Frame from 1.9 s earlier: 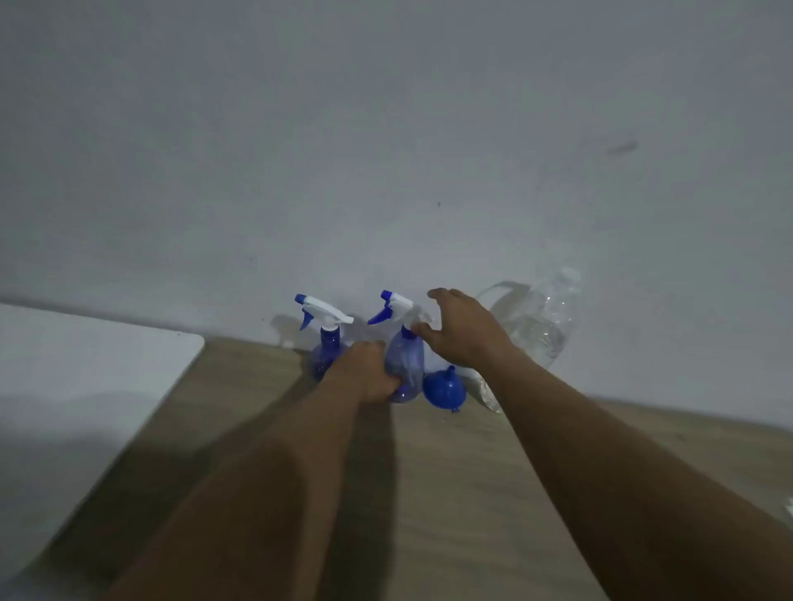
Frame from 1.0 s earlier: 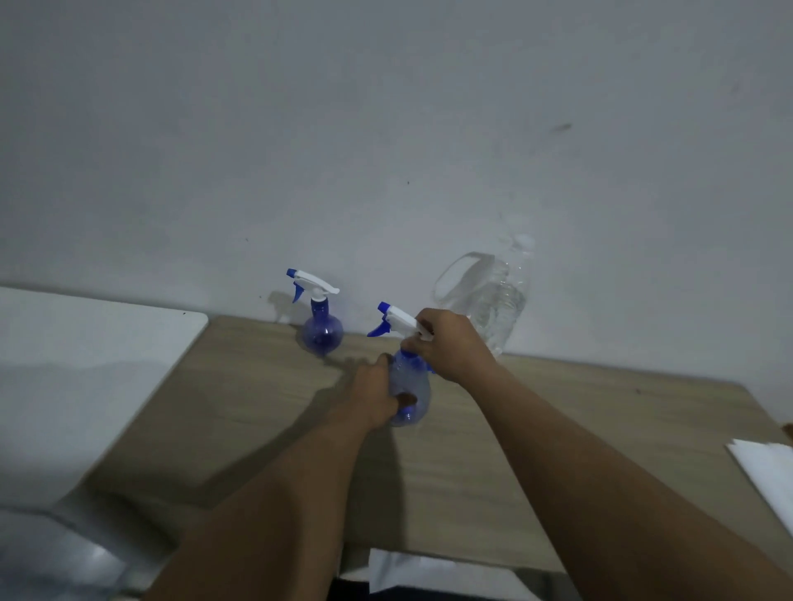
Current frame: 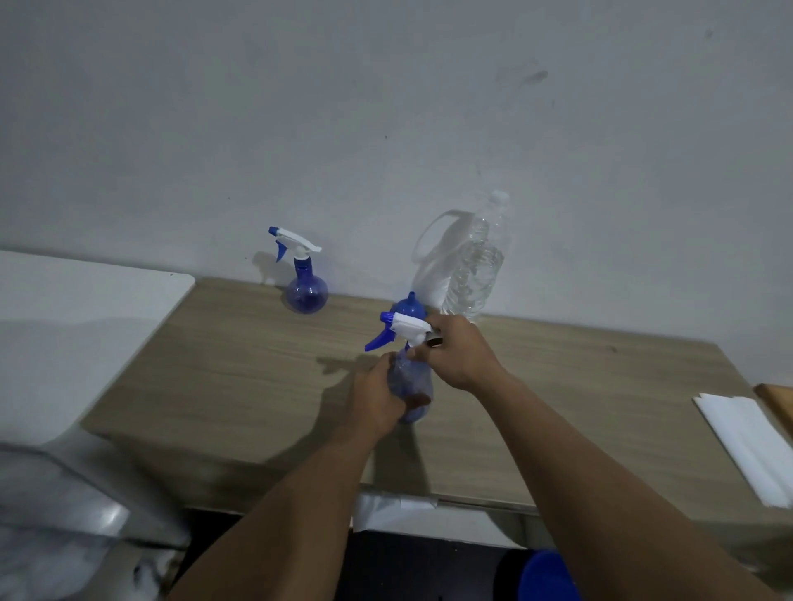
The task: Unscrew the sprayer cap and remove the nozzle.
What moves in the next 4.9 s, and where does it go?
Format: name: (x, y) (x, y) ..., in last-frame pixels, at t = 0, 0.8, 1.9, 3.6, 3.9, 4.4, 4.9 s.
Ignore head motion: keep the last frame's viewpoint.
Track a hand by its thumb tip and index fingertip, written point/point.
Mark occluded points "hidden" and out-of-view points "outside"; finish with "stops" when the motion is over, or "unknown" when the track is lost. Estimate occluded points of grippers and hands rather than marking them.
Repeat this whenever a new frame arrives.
translucent blue spray bottle body: (411, 385) (403, 388) (393, 380) (392, 381) (391, 378) (389, 376) (384, 369)
white and blue spray nozzle with tube: (408, 328) (409, 336) (407, 333) (412, 321) (426, 286) (476, 219) (453, 347)
left hand: (420, 385)/(409, 373) (408, 388)/(392, 366) (415, 395)/(396, 360) (407, 382)/(395, 362) (391, 368)/(391, 373) (405, 396)/(388, 359) (398, 394)/(382, 352)
right hand: (411, 353)/(418, 342) (402, 350)/(411, 338) (408, 352)/(400, 333) (403, 337)/(414, 313) (419, 304)/(442, 260) (464, 244)/(500, 210) (454, 366)/(468, 349)

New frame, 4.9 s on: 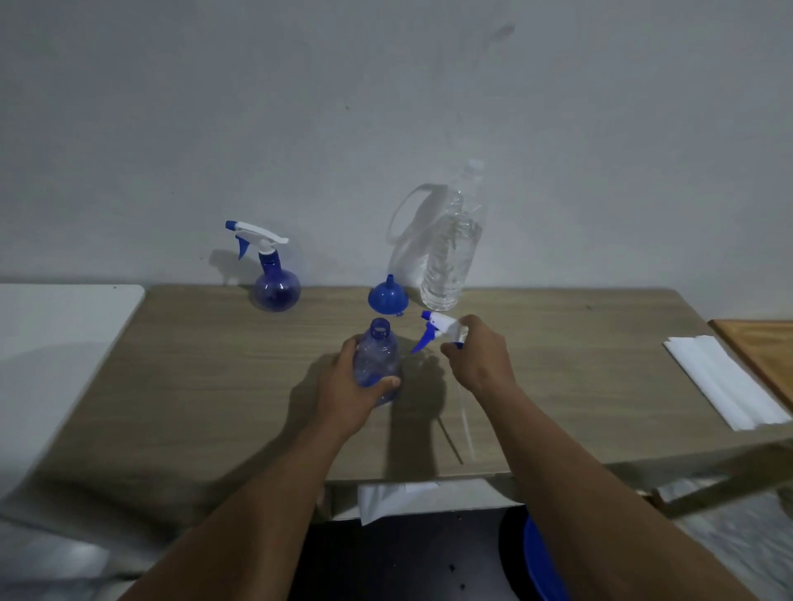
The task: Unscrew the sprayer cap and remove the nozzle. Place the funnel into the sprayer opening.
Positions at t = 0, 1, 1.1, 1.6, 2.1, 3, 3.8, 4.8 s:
translucent blue spray bottle body: (378, 361) (372, 362) (371, 363) (371, 365) (373, 366) (375, 370) (375, 375) (368, 376)
white and blue spray nozzle with tube: (444, 327) (424, 362) stops
blue plastic funnel: (388, 296) (388, 296) (388, 296) (386, 294) (415, 287) (381, 291) (371, 320) (371, 320)
left hand: (396, 384)/(373, 343) (394, 377)/(364, 333) (393, 377)/(363, 333) (393, 378)/(360, 336) (396, 381)/(363, 339) (395, 391)/(359, 346) (396, 396)/(364, 355) (404, 417)/(378, 397)
right hand: (448, 346)/(458, 328) (401, 320)/(403, 305) (391, 320)/(399, 302) (380, 308)/(394, 291) (403, 297)/(426, 266) (375, 314)/(400, 271) (359, 353)/(391, 288) (444, 303)/(456, 276)

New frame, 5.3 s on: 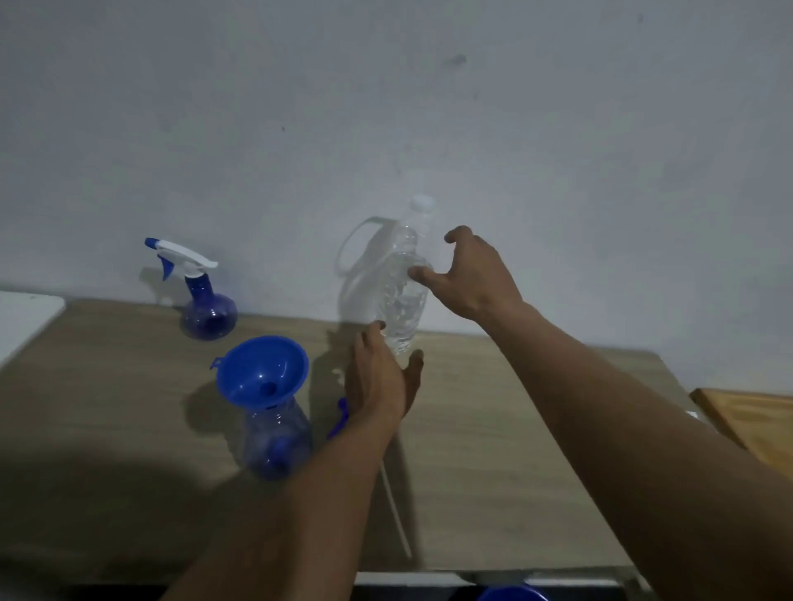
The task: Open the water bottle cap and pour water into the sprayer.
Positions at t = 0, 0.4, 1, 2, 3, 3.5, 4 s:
large clear water bottle: (404, 280) (404, 272) (443, 320) (454, 358) stops
small white bottle cap: (421, 203) (414, 200) (460, 243) (484, 281) (491, 277) (523, 361) (470, 473)
left hand: (419, 350)/(384, 326) (422, 306)/(374, 281) (455, 358)/(418, 330) (461, 397)/(429, 349) (462, 401)/(431, 350) (467, 404)/(426, 348) (466, 407)/(423, 348)
right hand: (410, 268)/(450, 235) (395, 246)/(423, 213) (432, 299)/(466, 254) (467, 281)/(483, 292) (487, 278)/(475, 265) (518, 369)/(520, 349) (469, 470)/(468, 467)

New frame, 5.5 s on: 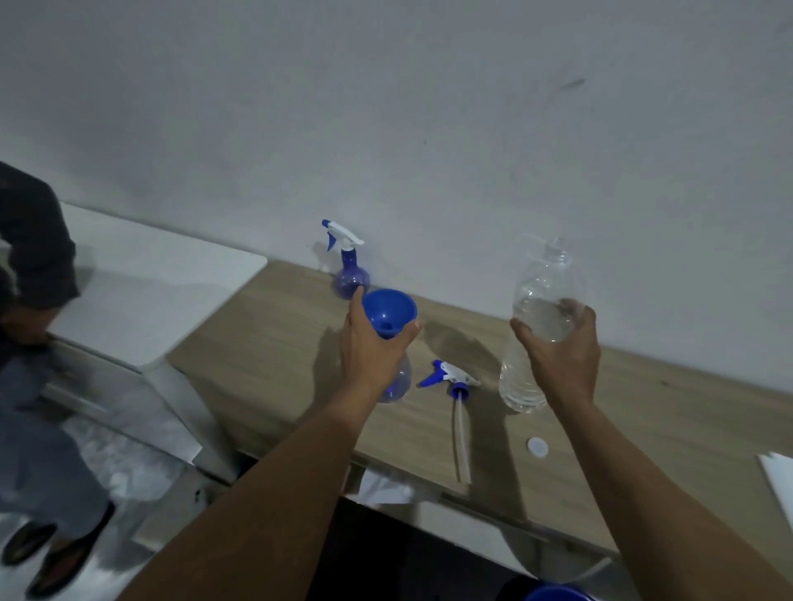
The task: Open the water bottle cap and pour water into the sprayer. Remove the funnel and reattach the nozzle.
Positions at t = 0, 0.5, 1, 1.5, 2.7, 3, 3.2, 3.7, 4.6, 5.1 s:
translucent blue spray bottle body: (395, 375) (395, 375) (395, 375) (395, 375) (395, 375) (395, 375) (395, 375) (395, 375) (382, 369) (383, 365)
large clear water bottle: (541, 325) (503, 355) (516, 402) (528, 408) (522, 352) (532, 347) (533, 349) (495, 335) stops
left hand: (423, 319)/(366, 287) (417, 326)/(388, 299) (410, 327)/(384, 293) (413, 328)/(384, 289) (412, 328)/(383, 291) (414, 329)/(385, 293) (414, 329)/(384, 291) (413, 334)/(365, 279) (394, 379)/(379, 339) (393, 374)/(390, 344)
right hand: (516, 319)/(560, 299) (467, 341)/(502, 258) (458, 390)/(456, 311) (462, 388)/(456, 313) (499, 348)/(557, 302) (500, 343)/(577, 306) (497, 340)/(588, 298) (466, 268)/(509, 209) (361, 328)/(393, 291) (363, 328)/(389, 279)

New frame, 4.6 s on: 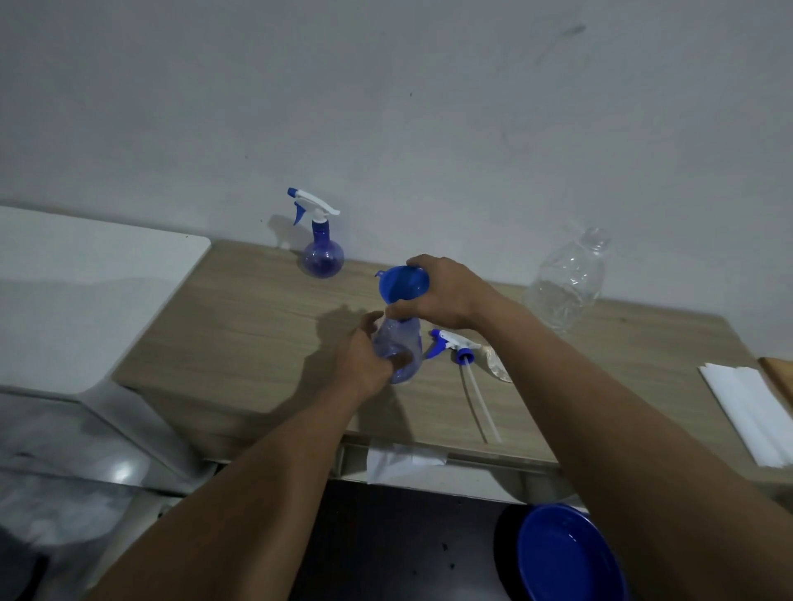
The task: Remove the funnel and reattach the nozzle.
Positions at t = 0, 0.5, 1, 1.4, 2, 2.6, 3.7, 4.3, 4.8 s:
translucent blue spray bottle body: (399, 348) (399, 344) (398, 346) (397, 338) (400, 333) (398, 332) (396, 336) (393, 340) (393, 344)
white and blue spray nozzle with tube: (455, 343) (455, 343) (455, 343) (455, 343) (455, 343) (455, 343) (438, 347) (461, 229) (422, 162)
blue plastic funnel: (404, 286) (406, 282) (395, 284) (429, 257) (436, 279) (423, 288) (419, 310) stops
left hand: (416, 357)/(386, 318) (411, 352)/(402, 321) (401, 333)/(397, 328) (414, 345)/(393, 311) (415, 344)/(396, 312) (411, 345)/(396, 310) (411, 348)/(393, 311) (402, 351)/(392, 325) (406, 355)/(397, 319)
right hand: (388, 310)/(407, 265) (390, 309)/(401, 253) (381, 315)/(407, 281) (409, 272)/(429, 234) (421, 303)/(438, 273) (409, 310)/(422, 286) (447, 351)/(455, 349) (464, 241)/(475, 226) (428, 182)/(446, 151)

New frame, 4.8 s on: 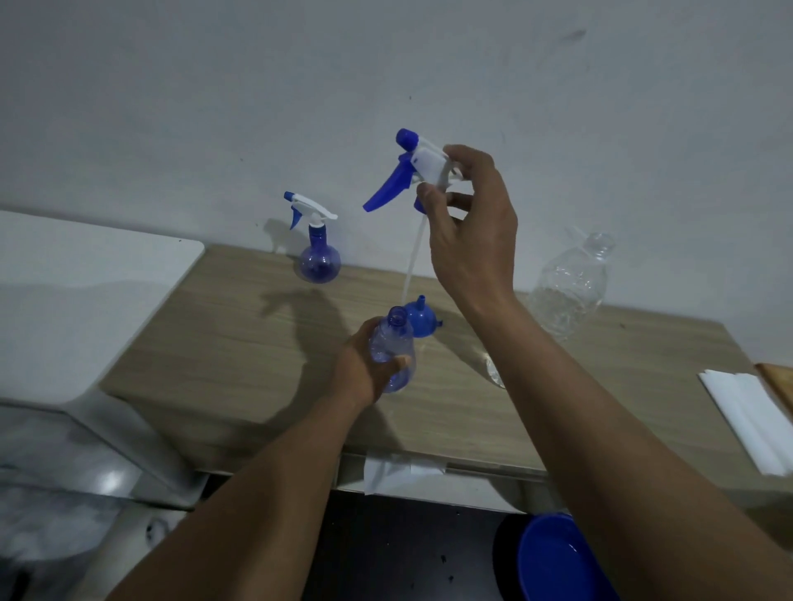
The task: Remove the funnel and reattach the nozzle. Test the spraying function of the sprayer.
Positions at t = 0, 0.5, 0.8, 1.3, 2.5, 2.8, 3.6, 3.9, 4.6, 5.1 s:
white and blue spray nozzle with tube: (425, 165) (395, 285) (385, 297) (390, 283) (402, 290) (404, 290) (400, 286) (400, 287) stops
left hand: (406, 362)/(396, 326) (412, 357)/(394, 323) (409, 358)/(390, 326) (407, 363)/(391, 326) (403, 357)/(390, 325) (402, 356)/(387, 322) (398, 356)/(389, 324) (398, 354)/(391, 325) (392, 344)/(391, 324) (389, 343)/(391, 327)
right hand: (431, 185)/(449, 154) (401, 299)/(400, 268) (397, 311)/(391, 292) (390, 311)/(409, 307) (382, 320)/(397, 311) (384, 320)/(401, 308) (390, 315)/(396, 313) stops

